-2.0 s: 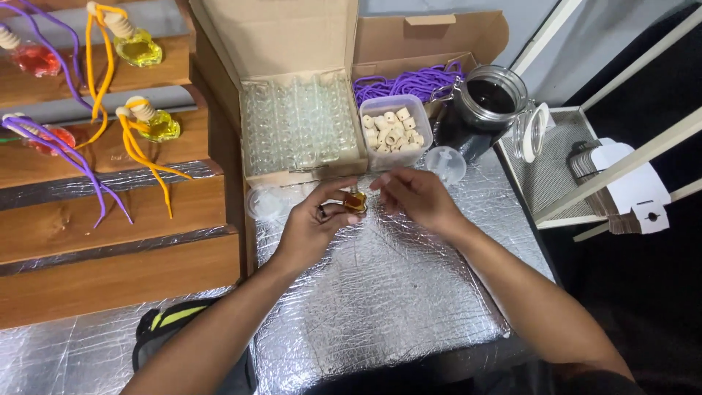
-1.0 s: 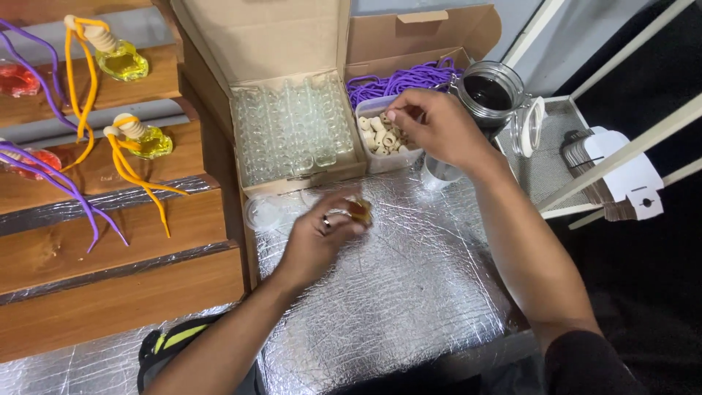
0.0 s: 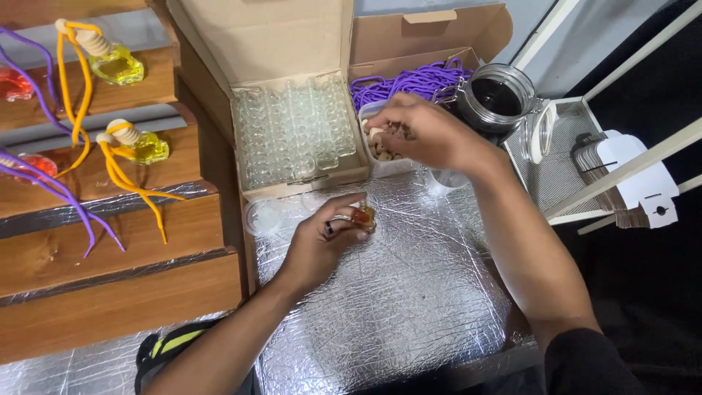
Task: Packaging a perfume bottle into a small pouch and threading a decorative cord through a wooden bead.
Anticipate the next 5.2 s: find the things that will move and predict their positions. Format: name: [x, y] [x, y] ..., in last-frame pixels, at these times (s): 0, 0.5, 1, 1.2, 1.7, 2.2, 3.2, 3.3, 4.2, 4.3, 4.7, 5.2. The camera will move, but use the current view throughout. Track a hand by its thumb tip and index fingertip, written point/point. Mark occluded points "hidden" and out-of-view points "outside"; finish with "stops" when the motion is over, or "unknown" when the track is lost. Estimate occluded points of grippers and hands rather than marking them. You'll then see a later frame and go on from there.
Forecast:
small amber perfume bottle: [363, 218] [357, 217] [359, 215] [343, 202] [351, 207] [368, 226] [357, 213] [353, 210] [348, 205] [368, 221] [359, 214] [365, 221]
ribbed wooden bead cap: [375, 133] [385, 175] [384, 208] stops
left hand: [366, 236]/[360, 194] [361, 236]/[358, 196] [360, 239]/[354, 196] [348, 220]/[336, 178] [352, 233]/[343, 192] [367, 244]/[364, 202] [360, 232]/[352, 190] [353, 230]/[342, 187] [352, 223]/[342, 183] [368, 240]/[375, 212] [360, 230]/[360, 191] [366, 236]/[367, 201]
right hand: [380, 140]/[373, 135] [389, 194]/[377, 175] [389, 218]/[380, 200] [384, 216]/[380, 201] [385, 216]/[380, 201] [385, 218]/[379, 201] [387, 217]/[378, 200] [386, 218]/[378, 200] [420, 138]/[416, 124] [410, 96]/[407, 90] [411, 73]/[393, 79] [403, 71]/[402, 81]

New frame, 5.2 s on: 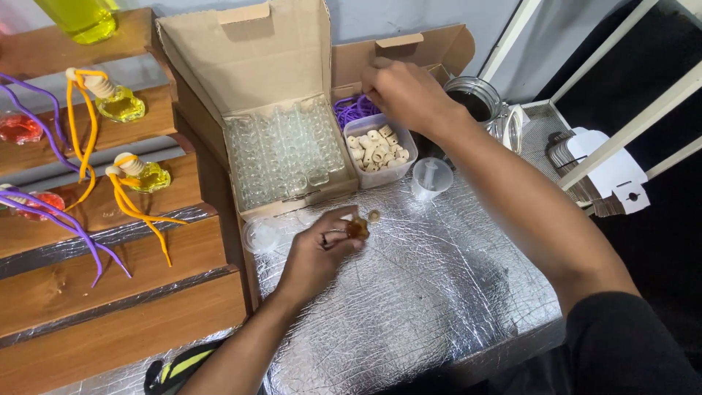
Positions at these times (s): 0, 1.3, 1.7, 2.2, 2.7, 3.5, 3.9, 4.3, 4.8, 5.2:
small amber perfume bottle: [358, 229] [334, 212] [339, 213] [351, 224] [355, 227] [339, 219] [337, 219] [333, 215] stops
purple cord: hidden [386, 283] [375, 266] [375, 274] [375, 274] [369, 278] stops
left hand: [360, 244]/[358, 211] [340, 225]/[322, 191] [343, 229]/[326, 193] [357, 239]/[344, 201] [358, 245]/[348, 207] [346, 232]/[334, 199] [339, 230]/[338, 209] [336, 225]/[333, 205] [330, 223]/[324, 202] [325, 224]/[315, 205]
right hand: [380, 91]/[380, 100] [368, 346]/[357, 341] [381, 237]/[378, 226] [376, 251]/[369, 243] [376, 242]/[369, 235] [380, 228]/[376, 211] stops

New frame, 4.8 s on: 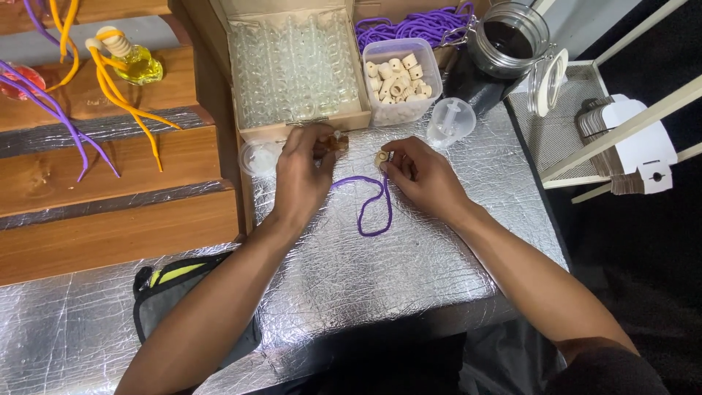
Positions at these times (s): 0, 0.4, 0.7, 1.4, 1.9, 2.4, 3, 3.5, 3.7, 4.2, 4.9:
ribbed wooden bead cap: [382, 159] [384, 156] [381, 166] [363, 163] [364, 165] [366, 168] [368, 174] [371, 171] [372, 167] [372, 166] [365, 163]
left hand: [336, 155]/[333, 131] [331, 154]/[323, 131] [362, 170]/[364, 153] [358, 163]/[365, 148] [358, 165]/[367, 150] [362, 167]/[370, 154] [367, 171]/[371, 161] [366, 168]/[372, 161] [367, 165]/[370, 155] [372, 175]/[373, 162] [367, 169]/[367, 160]
right hand: [388, 166]/[386, 149] [389, 164]/[388, 147] [387, 177]/[385, 158] [380, 171]/[392, 160] [381, 169]/[378, 164] [383, 167]/[381, 163] [380, 171]/[378, 168] [379, 170]/[376, 170] [383, 165]/[378, 165] [378, 170]/[376, 164] [381, 168]/[379, 158]

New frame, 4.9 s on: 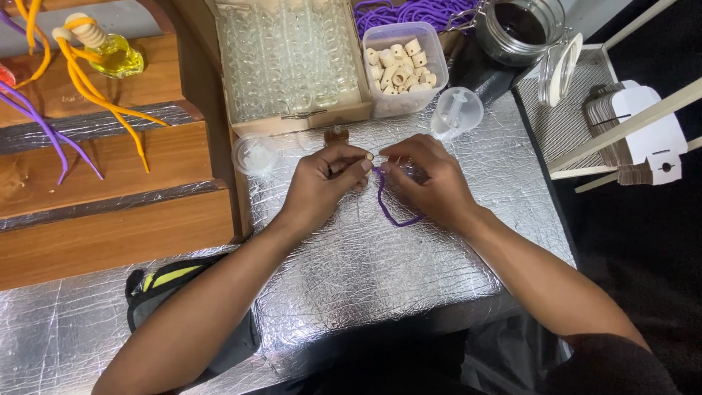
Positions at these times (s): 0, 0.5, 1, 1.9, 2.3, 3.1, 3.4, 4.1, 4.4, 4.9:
ribbed wooden bead cap: [367, 160] [367, 180] [360, 170] [347, 150] [361, 155] [370, 166] [369, 168] [373, 174] [373, 175] [370, 168]
purple cord: [393, 203] [393, 203] [393, 203] [385, 198] [407, 185] [395, 203] stops
tiny round wooden bead: hidden [393, 150] [383, 146] [364, 139] stops
left hand: [369, 166]/[369, 156] [370, 171]/[374, 161] [343, 154]/[335, 142] [349, 155]/[353, 137] [358, 159]/[364, 137] [372, 176]/[370, 153] [375, 176]/[371, 152] [371, 179]/[375, 162] [372, 179]/[376, 162] [371, 174]/[375, 153]
right hand: [384, 165]/[382, 154] [394, 158]/[390, 147] [366, 145]/[358, 139] [383, 178]/[383, 170] [388, 167]/[398, 165] [382, 174]/[386, 169] [380, 173]/[379, 168] stops

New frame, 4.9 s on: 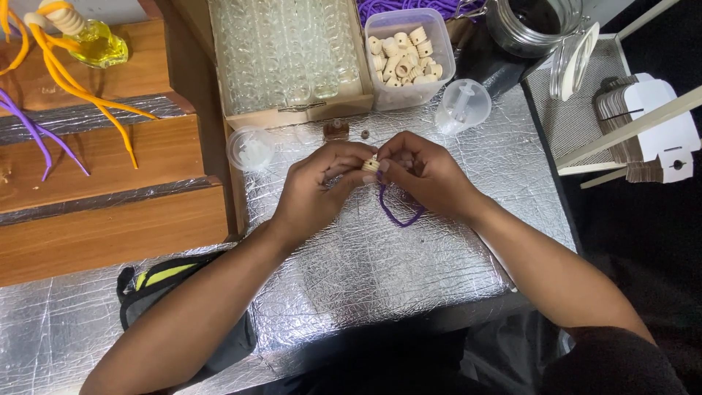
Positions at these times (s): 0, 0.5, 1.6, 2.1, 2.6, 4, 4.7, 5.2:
ribbed wooden bead cap: [371, 165] [365, 164] [375, 171] [371, 159] [371, 158] [378, 155] [383, 158] [385, 156]
purple cord: [396, 204] [393, 202] [395, 205] [394, 197] [392, 196] [391, 180] [398, 172] [398, 170]
left hand: [372, 172]/[376, 150] [369, 170]/[371, 151] [378, 180]/[379, 157] [369, 166]/[371, 144] [365, 160]/[368, 144] [359, 160]/[364, 144] [370, 170]/[369, 146] [367, 171]/[372, 150]
right hand: [384, 169]/[378, 163] [386, 171]/[387, 167] [383, 165]/[375, 163] [384, 161]/[378, 151] [383, 167]/[380, 148] stops

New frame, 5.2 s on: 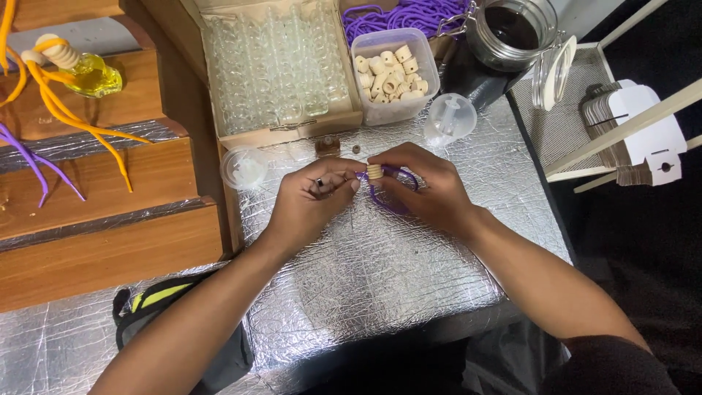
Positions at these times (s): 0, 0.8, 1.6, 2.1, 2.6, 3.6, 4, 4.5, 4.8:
ribbed wooden bead cap: [374, 171] [372, 175] [382, 164] [389, 159] [394, 156] [386, 170] [371, 197] [369, 195] [386, 167]
purple cord: [385, 185] [384, 186] [379, 181] [375, 180] [378, 186] [372, 184] [367, 207] [365, 211] [375, 204]
left hand: [357, 186]/[362, 166] [358, 185]/[363, 168] [357, 196]/[367, 162] [358, 211]/[372, 158] [363, 237]/[381, 161] [359, 192]/[373, 170] [363, 190]/[351, 178] [365, 194]/[364, 174] [375, 206]/[393, 201]
right hand: [375, 179]/[371, 159] [374, 182]/[369, 164] [381, 170]/[378, 150] [388, 163]/[386, 146] [394, 160]/[392, 142] [384, 178]/[384, 159] [371, 206]/[366, 184] [373, 201]/[365, 181] [388, 173]/[380, 153]

